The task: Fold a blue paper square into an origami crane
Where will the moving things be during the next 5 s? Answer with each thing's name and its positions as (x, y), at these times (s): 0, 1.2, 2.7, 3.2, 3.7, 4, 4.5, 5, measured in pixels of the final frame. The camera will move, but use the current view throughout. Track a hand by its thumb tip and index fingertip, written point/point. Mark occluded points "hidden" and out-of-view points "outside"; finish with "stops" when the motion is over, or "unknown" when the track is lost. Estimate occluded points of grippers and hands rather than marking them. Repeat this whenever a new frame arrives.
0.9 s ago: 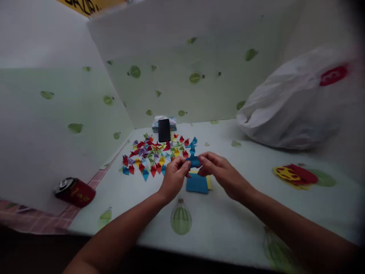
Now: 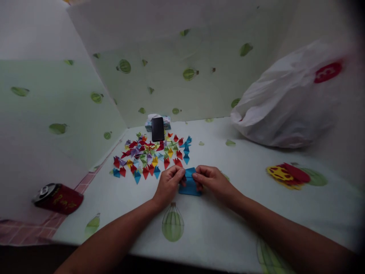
left hand: (185, 169)/(185, 179) (188, 176)/(186, 175) stops
right hand: (189, 174)/(200, 182) (191, 177)/(194, 175) (193, 179)/(192, 177) (194, 178)/(194, 177) (194, 179)/(193, 179) (193, 178)/(194, 177) (192, 172)/(193, 181) (192, 177)/(193, 180)

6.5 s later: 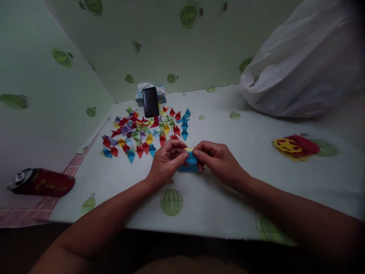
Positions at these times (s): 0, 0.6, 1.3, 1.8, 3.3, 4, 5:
folded blue origami paper: (190, 158) (192, 159) (195, 154) (195, 152) (190, 153) stops
left hand: (190, 154)/(185, 148) (192, 155)/(188, 160) (196, 162)/(194, 152) (192, 156)/(195, 155) (190, 152)/(184, 155) (187, 150)/(182, 151) (190, 155)/(180, 148)
right hand: (192, 152)/(194, 159) (193, 154)/(195, 161) (197, 146)/(202, 155) (197, 148)/(202, 156) (193, 152)/(199, 159) (192, 154)/(199, 160) (194, 155)/(200, 161)

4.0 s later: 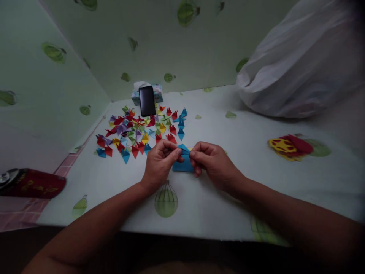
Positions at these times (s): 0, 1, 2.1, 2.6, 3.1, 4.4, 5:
right hand: (187, 154)/(194, 160) (189, 155)/(195, 161) (185, 155)/(191, 162) (186, 155)/(189, 156) (187, 157)/(187, 155) (187, 154)/(190, 156) (188, 154)/(192, 158)

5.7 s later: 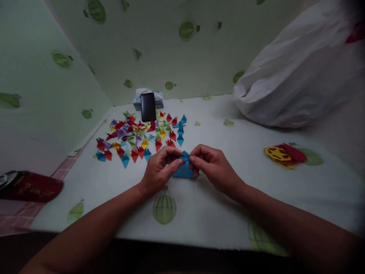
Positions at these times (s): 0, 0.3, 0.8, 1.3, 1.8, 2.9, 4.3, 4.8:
left hand: (183, 161)/(181, 155) (183, 161)/(181, 153) (183, 162)/(180, 156) (183, 162)/(182, 156) (183, 162)/(181, 157) (185, 161)/(181, 158) (179, 154)/(176, 158) (186, 160)/(182, 164)

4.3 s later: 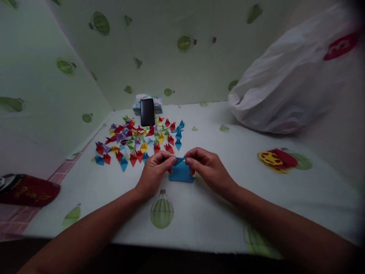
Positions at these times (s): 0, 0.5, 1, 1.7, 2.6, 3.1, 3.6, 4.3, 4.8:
folded blue origami paper: (180, 164) (183, 167) (184, 167) (179, 171) (183, 170) stops
left hand: (177, 158)/(174, 162) (183, 164)/(179, 167) (183, 166)/(179, 171) (180, 161)/(175, 169) (184, 168)/(181, 174) (184, 166)/(181, 171) (183, 163)/(180, 170) (184, 169)/(178, 176) (183, 166)/(179, 175)
right hand: (185, 160)/(186, 162) (185, 162)/(188, 167) (186, 158)/(189, 169) (180, 172)/(187, 179) (182, 166)/(189, 176) (185, 164)/(192, 175) (185, 163)/(194, 175) (184, 165)/(192, 177) (184, 161)/(193, 177)

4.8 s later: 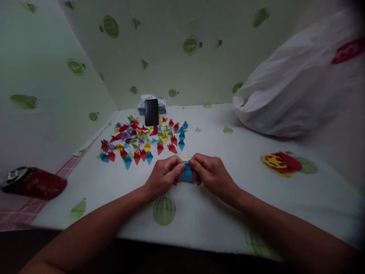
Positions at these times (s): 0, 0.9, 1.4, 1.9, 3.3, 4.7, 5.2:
left hand: (187, 165)/(182, 174) (185, 163)/(179, 174) (184, 161)/(180, 169) (185, 163)/(180, 171) (189, 166)/(181, 172) (190, 173)/(187, 180) (190, 170)/(186, 174)
right hand: (187, 161)/(196, 176) (191, 158)/(195, 170) (185, 165)/(190, 173) (182, 175)/(187, 181) (185, 164)/(189, 173) (187, 166)/(194, 178) (188, 161)/(192, 172)

